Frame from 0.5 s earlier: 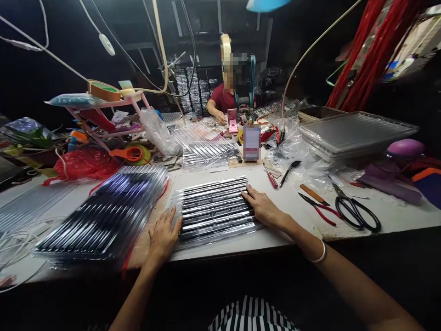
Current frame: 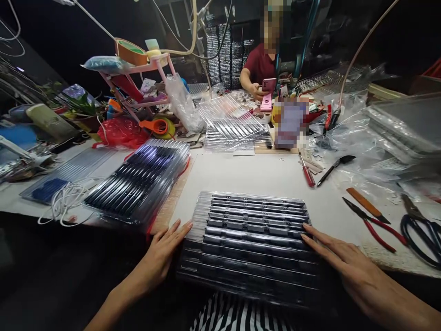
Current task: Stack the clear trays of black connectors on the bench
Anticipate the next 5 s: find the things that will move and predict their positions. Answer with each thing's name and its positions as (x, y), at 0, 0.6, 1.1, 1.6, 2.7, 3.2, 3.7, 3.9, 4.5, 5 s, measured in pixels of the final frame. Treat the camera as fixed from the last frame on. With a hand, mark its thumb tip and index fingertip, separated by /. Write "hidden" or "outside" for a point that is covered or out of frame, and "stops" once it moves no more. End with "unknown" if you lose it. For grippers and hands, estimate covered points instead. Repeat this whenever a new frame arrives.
clear tray of black connectors: (252, 246) (242, 191) (240, 208) (235, 204) (239, 206) (238, 204) (240, 205) (239, 205) stops
empty clear ribbed plastic tray: hidden (240, 191) (240, 207) (234, 205) (237, 203) (236, 201) (240, 202) (238, 202) (237, 200) (293, 142)
left hand: (173, 242)/(191, 223) (174, 182)/(180, 187) (191, 198)/(188, 188) (187, 205)/(189, 193) (183, 203)/(187, 194) (217, 181)/(222, 175) (215, 178)/(222, 171) (187, 191)/(189, 184) (190, 205)/(190, 193) (170, 198)/(176, 190)
right hand: (339, 260)/(303, 236) (315, 191)/(307, 189) (289, 204)/(292, 194) (288, 209)/(277, 195) (257, 185)/(250, 181) (282, 199)/(282, 188) (285, 201)/(286, 188) (291, 207)/(290, 196) (285, 195)/(287, 181) (336, 188)/(325, 178)

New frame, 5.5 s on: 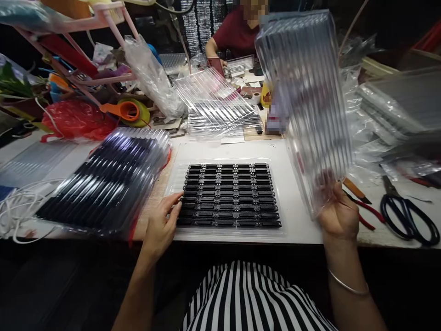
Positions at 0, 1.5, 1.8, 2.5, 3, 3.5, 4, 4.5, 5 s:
empty clear ribbed plastic tray: (309, 110) (148, 57) (102, 51) (216, 174) (276, 124) (234, 161) (225, 195) stops
left hand: (180, 202)/(183, 192) (176, 87)/(180, 79) (139, 83)/(142, 70) (167, 158)/(173, 168) (212, 197)/(210, 180) (154, 199)/(159, 183) (159, 213)/(161, 203) (209, 196)/(203, 174) (175, 203)/(179, 187)
right hand: (335, 182)/(329, 170) (112, 264)/(128, 264) outside (272, 192)/(264, 179) (260, 185)/(270, 183) (295, 204)/(301, 181) (283, 225)/(282, 204) (241, 214)/(240, 183) (261, 198)/(256, 180)

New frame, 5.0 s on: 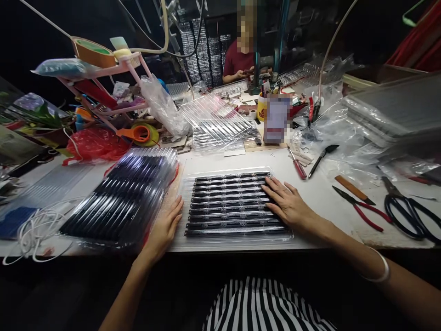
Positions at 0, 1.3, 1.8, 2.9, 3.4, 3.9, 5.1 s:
clear tray of black connectors: (231, 204) (241, 200) (240, 204) (234, 206) (310, 244) (363, 282) (423, 307)
left hand: (185, 213)/(188, 197) (187, 181)/(187, 195) (223, 196)/(220, 181) (202, 199)/(201, 186) (255, 203)/(265, 189) (362, 285)/(342, 258) (394, 309)/(388, 310)
right hand: (265, 203)/(259, 187) (276, 174)/(287, 187) (260, 197)/(255, 183) (260, 209)/(255, 190) (408, 298)/(407, 267) outside/(436, 297) outside

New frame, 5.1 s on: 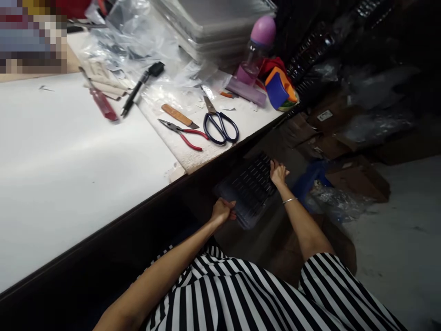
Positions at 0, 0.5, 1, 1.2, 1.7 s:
left hand: (234, 200)/(234, 202) (219, 228)/(211, 232) (183, 236)/(185, 242) (190, 228)/(190, 230) (221, 182)/(217, 179)

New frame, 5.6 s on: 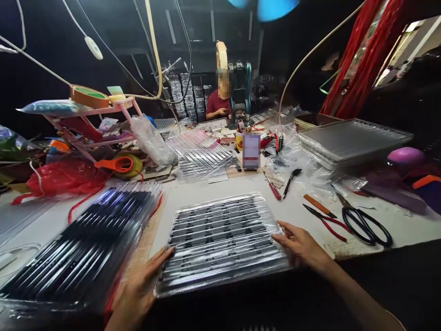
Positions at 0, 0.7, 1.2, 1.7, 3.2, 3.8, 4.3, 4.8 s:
clear tray of black connectors: (219, 243) (223, 234) (222, 230) (221, 231) (240, 274) (243, 268) (240, 269) (230, 255)
clear ribbed plastic tray cover: (219, 239) (221, 236) (171, 232) (111, 227) stops
left hand: (161, 278)/(169, 252) (180, 252)/(177, 236) unknown
right hand: (272, 233)/(269, 225) (264, 226)/(262, 213) (276, 224)/(272, 206) (277, 225)/(269, 213) (295, 225)/(281, 229) (315, 215)/(292, 201) (288, 216)/(269, 212) (282, 214)/(269, 205)

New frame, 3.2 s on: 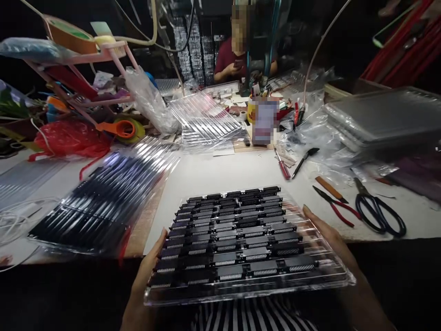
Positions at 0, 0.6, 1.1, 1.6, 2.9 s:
clear tray of black connectors: (238, 244) (240, 240) (238, 240) (229, 227) (236, 233)
left hand: (172, 237)/(173, 227) (168, 242)/(170, 225) (171, 221)/(176, 202) unknown
right hand: (303, 209)/(285, 210) (332, 201)/(306, 184) (295, 198)/(274, 191) (289, 194)/(275, 184) (288, 198)/(273, 195)

